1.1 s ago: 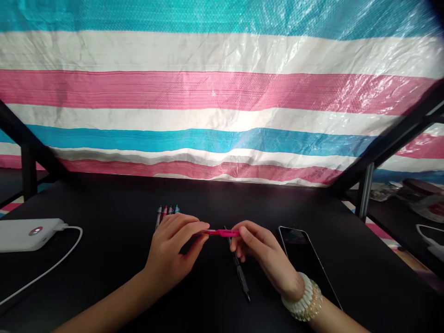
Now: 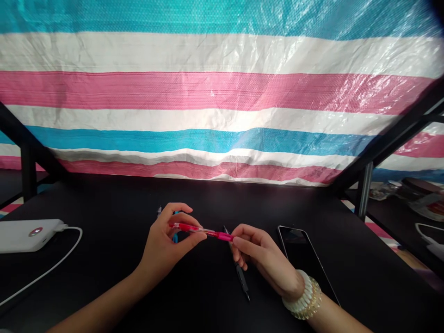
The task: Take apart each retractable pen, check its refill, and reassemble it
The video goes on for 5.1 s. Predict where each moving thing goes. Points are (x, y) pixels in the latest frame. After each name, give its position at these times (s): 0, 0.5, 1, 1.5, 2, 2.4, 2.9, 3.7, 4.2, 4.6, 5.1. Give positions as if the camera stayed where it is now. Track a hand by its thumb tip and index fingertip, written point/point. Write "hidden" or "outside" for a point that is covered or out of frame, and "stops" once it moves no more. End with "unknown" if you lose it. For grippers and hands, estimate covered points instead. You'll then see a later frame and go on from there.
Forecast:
pink retractable pen: (205, 231) (204, 227) (206, 222) (225, 224) (227, 225) (226, 225) (223, 226) (208, 222) (206, 229) (206, 229) (206, 233)
left hand: (204, 230)/(192, 214) (196, 220)/(186, 209) (186, 208)/(181, 204) (186, 210)/(183, 210) (183, 208)/(182, 208) (183, 208)/(180, 207) (187, 211)/(182, 210) (192, 216)/(184, 213) (202, 229)/(192, 224) (203, 232)/(193, 225) (206, 237)/(200, 231)
right hand: (230, 237)/(233, 247) (227, 246)/(231, 249) (233, 236)/(235, 244) (236, 232)/(235, 240) (237, 233)/(236, 240) (238, 232)/(235, 239) (240, 232)/(241, 245) (236, 231)/(235, 227) (238, 238)/(227, 229) (238, 240)/(237, 239) (242, 236)/(242, 258)

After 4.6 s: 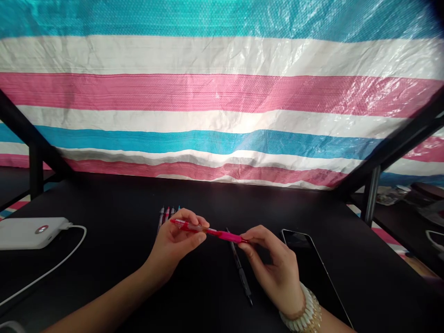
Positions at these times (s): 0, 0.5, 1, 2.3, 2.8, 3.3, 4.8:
pink retractable pen: (210, 231) (210, 235) (209, 238) (207, 231) (208, 233) (206, 239) (207, 243)
left hand: (206, 234)/(196, 227) (210, 239)/(203, 233) (209, 237)/(210, 237) (205, 229)/(206, 229) (209, 233)/(211, 231) (214, 242)/(210, 236) (214, 245)/(207, 242)
right hand: (241, 243)/(240, 242) (245, 239)/(246, 261) (240, 244)/(240, 267) (238, 245)/(237, 245) (235, 247)/(233, 248) (233, 250)/(231, 254) (233, 255)/(237, 266)

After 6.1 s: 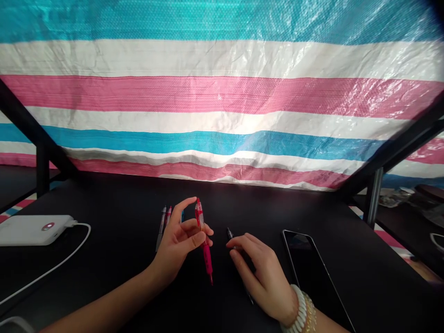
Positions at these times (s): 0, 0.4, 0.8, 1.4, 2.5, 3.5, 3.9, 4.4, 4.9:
pink retractable pen: (205, 240) (203, 245) (203, 250) (199, 242) (197, 235) (188, 225) (185, 221) stops
black retractable pen with grey grip: (234, 250) (234, 250) (234, 250) (234, 250) (234, 250) (235, 256) (224, 252) (216, 246) (214, 248)
left hand: (206, 231)/(194, 199) (206, 236)/(198, 202) (205, 239)/(200, 207) (201, 230)/(192, 202) (201, 226)/(198, 199) (202, 226)/(208, 220) (217, 248)/(221, 244) (210, 241)/(212, 245) (207, 244)/(204, 258)
right hand: (235, 251)/(228, 251) (235, 250)/(228, 250) (235, 249)/(228, 250) (237, 250)/(230, 251) (239, 251)/(231, 252) (240, 261)/(243, 268) (227, 253)/(226, 255) (239, 252)/(236, 265) (237, 248)/(234, 258)

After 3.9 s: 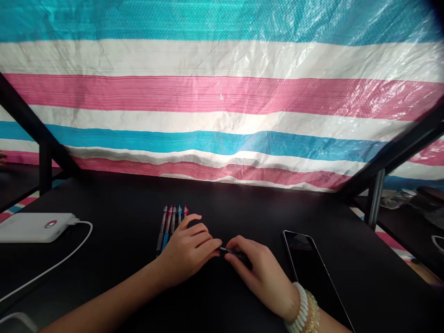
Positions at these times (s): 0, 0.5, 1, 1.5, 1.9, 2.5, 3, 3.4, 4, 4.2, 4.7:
black retractable pen with grey grip: (225, 251) (216, 245) (215, 247) (214, 237) (213, 235) (212, 235) (213, 233) (212, 233) stops
left hand: (218, 247)/(222, 243) (211, 240)/(212, 244) (207, 243)/(205, 257) (208, 237)/(213, 236) (208, 235)/(211, 234) (207, 235)/(212, 234) (207, 234)/(212, 231) (207, 239)/(212, 228) (207, 228)/(205, 226) (208, 228)/(203, 226) (205, 222)/(201, 222)
right hand: (227, 252)/(227, 255) (239, 252)/(236, 264) (237, 248)/(234, 258) (238, 229)/(242, 256) (237, 231)/(238, 245) (238, 230)/(239, 246) (237, 231)/(239, 243) (239, 227)/(241, 244) (242, 233)/(240, 232) (243, 227)/(233, 241) (235, 243)/(234, 245)

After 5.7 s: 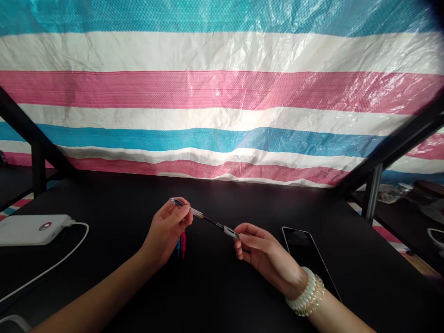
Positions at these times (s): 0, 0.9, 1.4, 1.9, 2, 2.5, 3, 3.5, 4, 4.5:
black retractable pen with grey grip: (211, 221) (217, 234) (230, 228) (230, 229) (230, 229) (215, 221) (215, 228) (212, 229) (212, 235) (208, 241)
left hand: (189, 204)/(188, 204) (191, 208)/(193, 202) (186, 208)/(186, 204) (188, 208)/(185, 208) (188, 207)/(186, 207) (195, 215)/(189, 217) (203, 226)/(195, 227) (204, 227)/(198, 226) (211, 239)/(206, 236) (212, 245)/(220, 235)
right hand: (239, 235)/(236, 233) (247, 258)/(217, 234) (249, 250)/(230, 235) (242, 244)/(237, 238) (243, 244)/(238, 239) (255, 224)/(252, 224) (247, 231)/(252, 227) (241, 239)/(246, 237) (244, 230)/(246, 254) (241, 234)/(237, 263)

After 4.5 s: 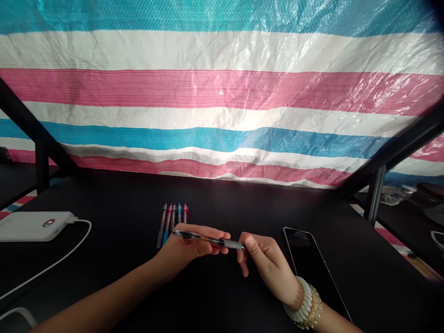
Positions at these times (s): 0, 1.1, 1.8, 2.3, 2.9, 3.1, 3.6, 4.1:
left hand: (215, 244)/(222, 234) (212, 241)/(220, 231) (210, 237)/(217, 231) (210, 236)/(218, 232) (211, 238)/(219, 236) (211, 240)/(219, 239) (213, 244)/(218, 247) (215, 251)/(222, 257)
right hand: (243, 233)/(239, 262) (241, 238)/(239, 247) (237, 243)/(236, 244) (235, 245)/(236, 248) (235, 248)/(237, 256) (236, 245)/(242, 265) (231, 247)/(243, 271) (232, 246)/(247, 279)

